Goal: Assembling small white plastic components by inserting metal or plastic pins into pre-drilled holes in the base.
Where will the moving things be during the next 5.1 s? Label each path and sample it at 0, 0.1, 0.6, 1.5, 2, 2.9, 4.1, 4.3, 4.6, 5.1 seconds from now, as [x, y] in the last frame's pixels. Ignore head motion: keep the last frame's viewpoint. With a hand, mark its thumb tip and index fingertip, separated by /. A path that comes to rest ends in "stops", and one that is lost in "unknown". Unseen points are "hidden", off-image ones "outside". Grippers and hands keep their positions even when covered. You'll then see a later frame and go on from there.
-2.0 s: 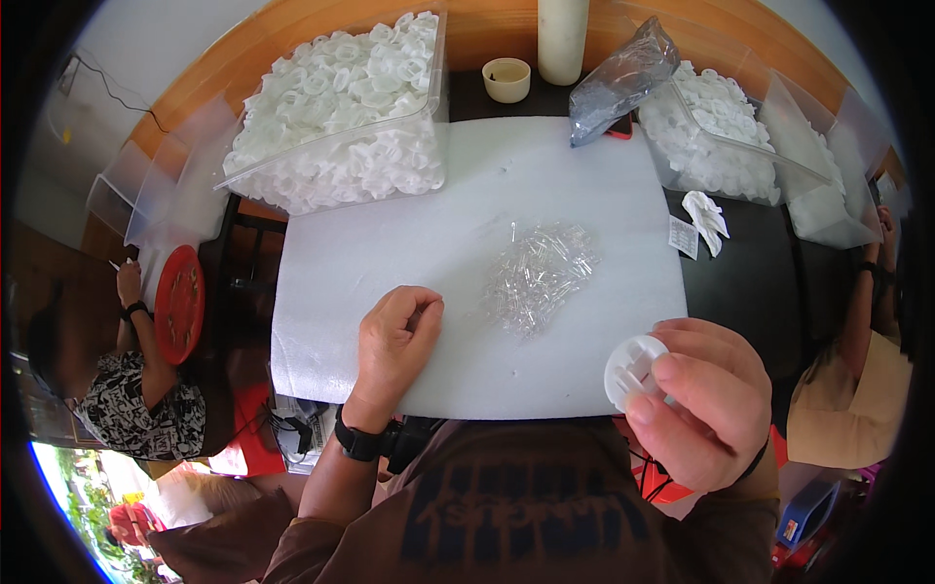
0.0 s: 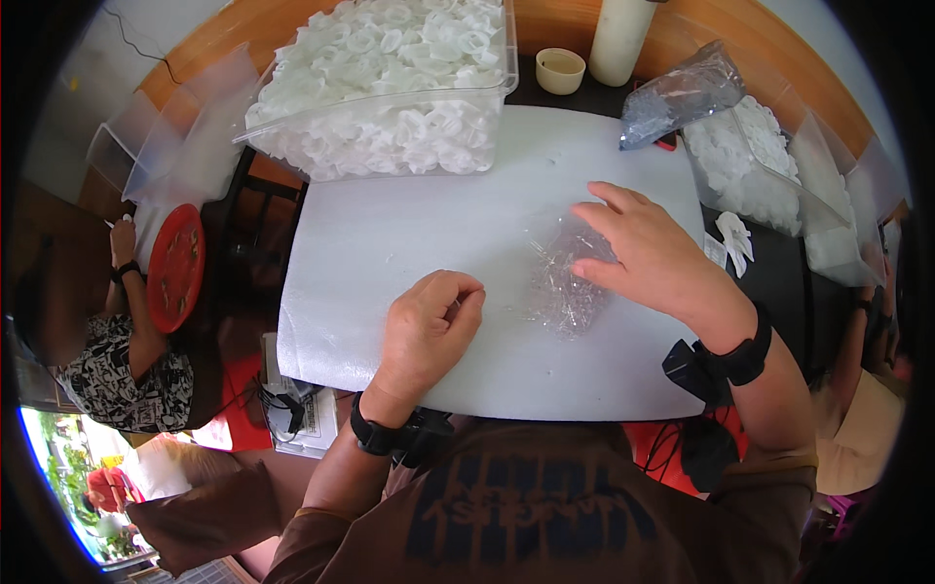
left hand: [472, 297]/[471, 294] [477, 299]/[476, 294] [522, 362]/[536, 323] [523, 350]/[535, 304] [510, 338]/[519, 291] [577, 331]/[589, 283] [551, 339]/[578, 303] [552, 340]/[577, 302] [561, 349]/[590, 305] [573, 243]/[565, 196]
right hand: [590, 268]/[592, 220] [590, 283]/[592, 230] [612, 239]/[610, 202] [614, 247]/[607, 197] [570, 247]/[571, 194] [586, 313]/[586, 264] [601, 352]/[606, 307] [603, 357]/[610, 313] [615, 363]/[618, 320] [581, 263]/[578, 197]

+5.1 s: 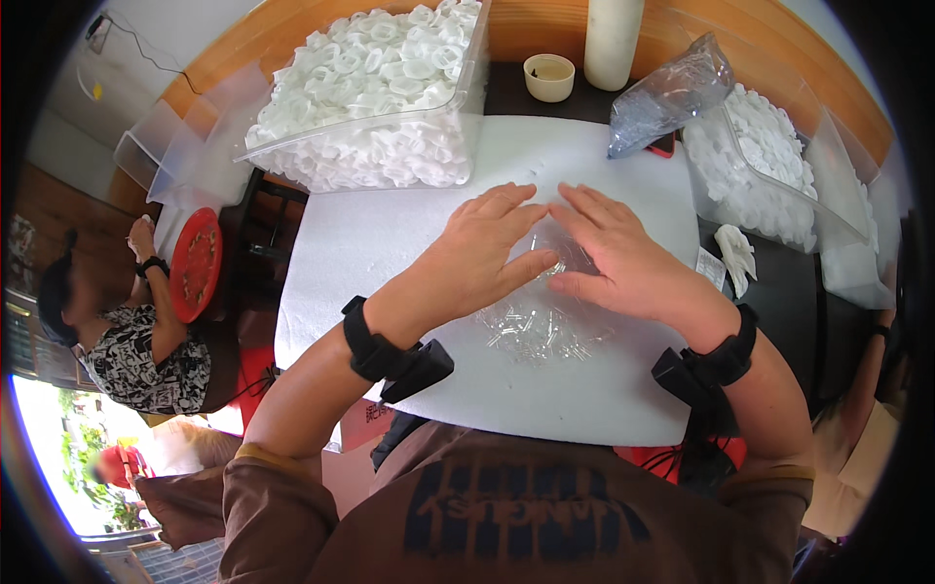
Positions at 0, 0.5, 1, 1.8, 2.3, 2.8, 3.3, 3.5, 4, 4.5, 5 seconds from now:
left hand: [546, 260]/[544, 211] [506, 290]/[509, 239] [484, 310]/[493, 263] [500, 328]/[515, 268] [509, 346]/[534, 284] [518, 341]/[536, 281] [434, 313]/[449, 243] [356, 258]/[360, 158] [242, 114]/[234, 110] [279, 70]/[281, 77] [334, 76]/[307, 84]
right hand: [560, 279]/[562, 211] [613, 322]/[606, 256] [615, 312]/[605, 251] [619, 342]/[605, 269] [610, 352]/[597, 277] [588, 351]/[574, 281] [637, 320]/[630, 243] [621, 302]/[603, 200] [462, 64]/[495, 75] [376, 5]/outside [367, 83]/[409, 68]

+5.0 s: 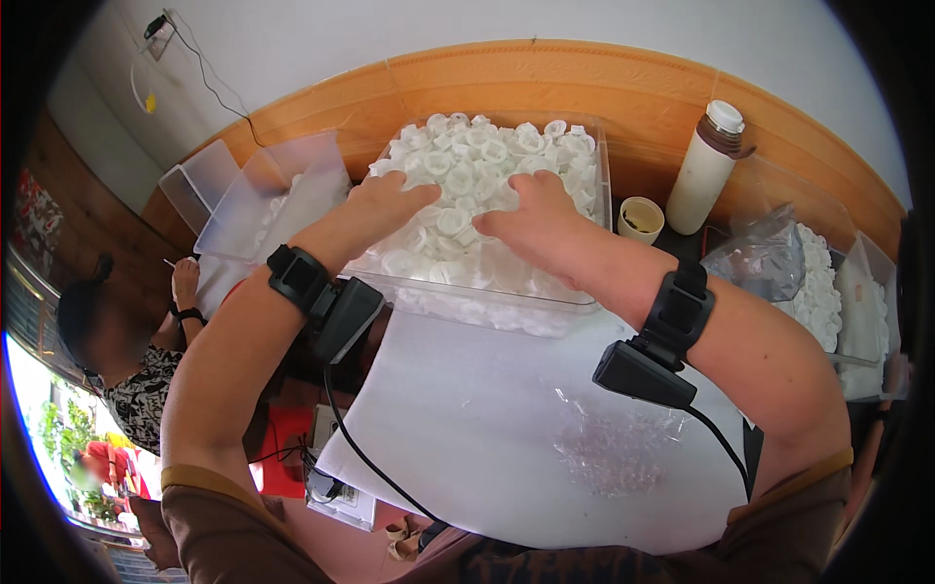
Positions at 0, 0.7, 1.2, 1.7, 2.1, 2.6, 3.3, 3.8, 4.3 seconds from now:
handful of white plastic bases: hidden hidden [467, 183] [457, 171] [460, 167] [469, 137] [596, 84] [699, 238] [641, 285]
left hand: [438, 193]/[397, 185] [448, 187]/[400, 171] [458, 198]/[411, 167] [481, 196]/[441, 160] [492, 186]/[456, 155] [485, 150]/[465, 125] [635, 112]/[605, 83] [720, 259]/[689, 214] [655, 297]/[642, 269]
right hand: [485, 221]/[517, 201] [481, 207]/[517, 207] [473, 215]/[519, 182] [474, 182]/[514, 183] [487, 159]/[507, 163] [477, 136]/[493, 134] [617, 79]/[599, 95] [728, 229]/[701, 232] [660, 280]/[643, 281]

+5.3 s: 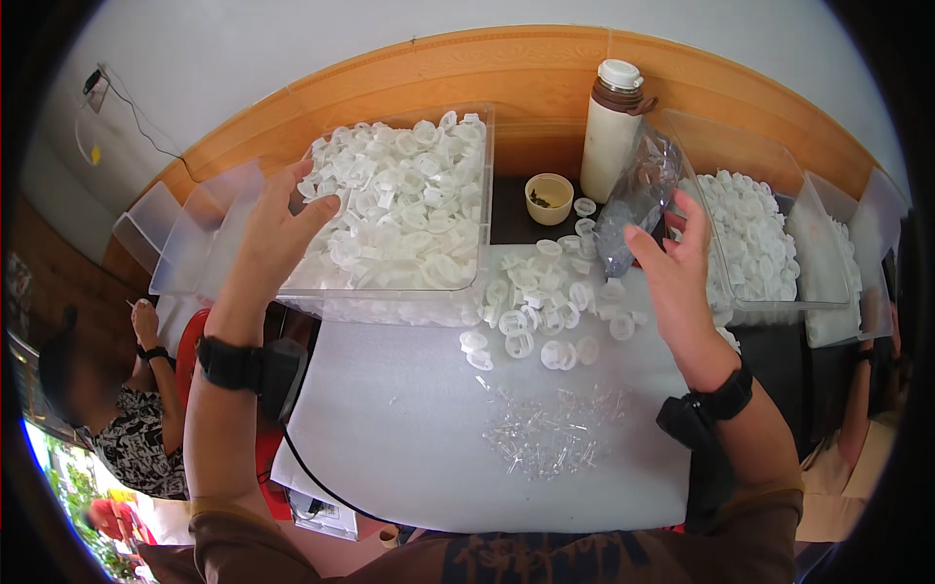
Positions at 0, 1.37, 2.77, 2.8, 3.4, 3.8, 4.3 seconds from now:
gray plastic bag: [640, 197] [671, 192] [679, 174] stops
left hand: [329, 198]/[311, 165] [370, 203]/[366, 219] [360, 203]/[350, 229] [362, 204]/[351, 229] [367, 200]/[354, 226] [375, 208]/[352, 219] [393, 212]/[355, 217]
right hand: [637, 228]/[660, 203] [658, 203]/[647, 171] [602, 229]/[596, 220] [601, 224]/[594, 213] [569, 211]/[560, 204] [373, 240]/[420, 223] [355, 285]/[417, 213]

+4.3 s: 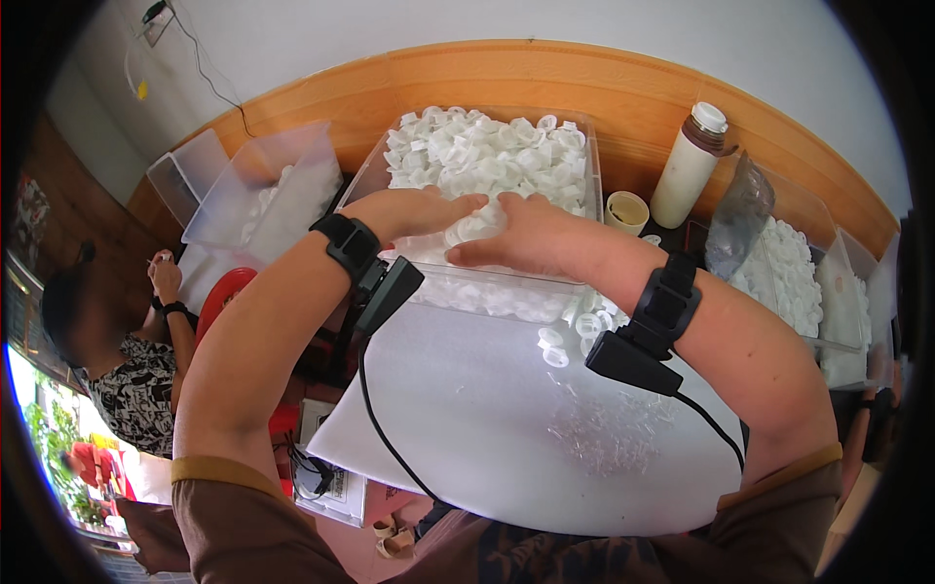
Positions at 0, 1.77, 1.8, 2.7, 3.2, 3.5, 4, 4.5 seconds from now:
handful of white plastic bases: [476, 225] [539, 131] [553, 130] [676, 285] [668, 293] [660, 315] hidden hidden
left hand: [488, 200]/[435, 197] [548, 80]/[538, 103] [564, 76]/[556, 101] [680, 254]/[654, 248] [676, 304]/[652, 249] [582, 208]/[563, 161] [464, 204]/[409, 185] [491, 206]/[434, 190]
right hand: [453, 263]/[508, 205] [498, 172]/[530, 107] [508, 170]/[540, 106] [652, 313]/[674, 250] [663, 322]/[681, 261] [656, 251]/[660, 205] [504, 213]/[521, 187] [493, 207]/[514, 175]

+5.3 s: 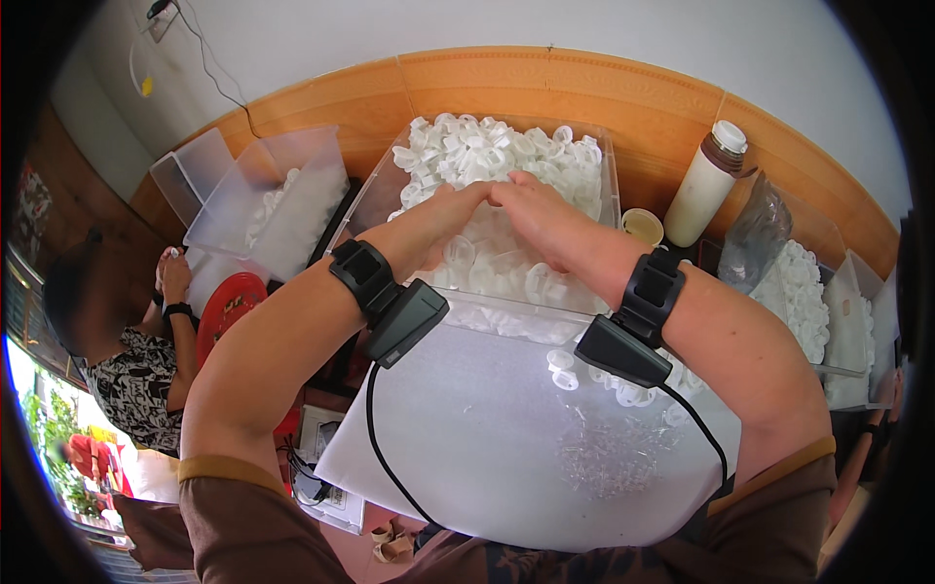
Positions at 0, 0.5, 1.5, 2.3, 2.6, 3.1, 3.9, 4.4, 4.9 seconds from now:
handful of white plastic bases: [488, 216] [496, 188] [703, 260] [691, 314] [685, 342] hidden hidden hidden hidden
handful of white plastic bases: hidden hidden hidden hidden hidden [501, 256] [485, 235] [548, 165] [687, 265]
left hand: [489, 186]/[468, 200] [504, 156]/[501, 180] [714, 211]/[699, 227] [714, 310]/[684, 269] [695, 286]/[677, 215] [479, 271]/[433, 232] [507, 241]/[494, 219] [591, 176]/[567, 157] [717, 289]/[701, 267]
right hand: [497, 189]/[508, 187] [499, 173]/[496, 180] [718, 226]/[694, 217] [694, 304]/[693, 287] [705, 262]/[699, 233] [518, 293]/[533, 234] [510, 267]/[524, 218] [577, 202]/[576, 152] [697, 292]/[695, 249]

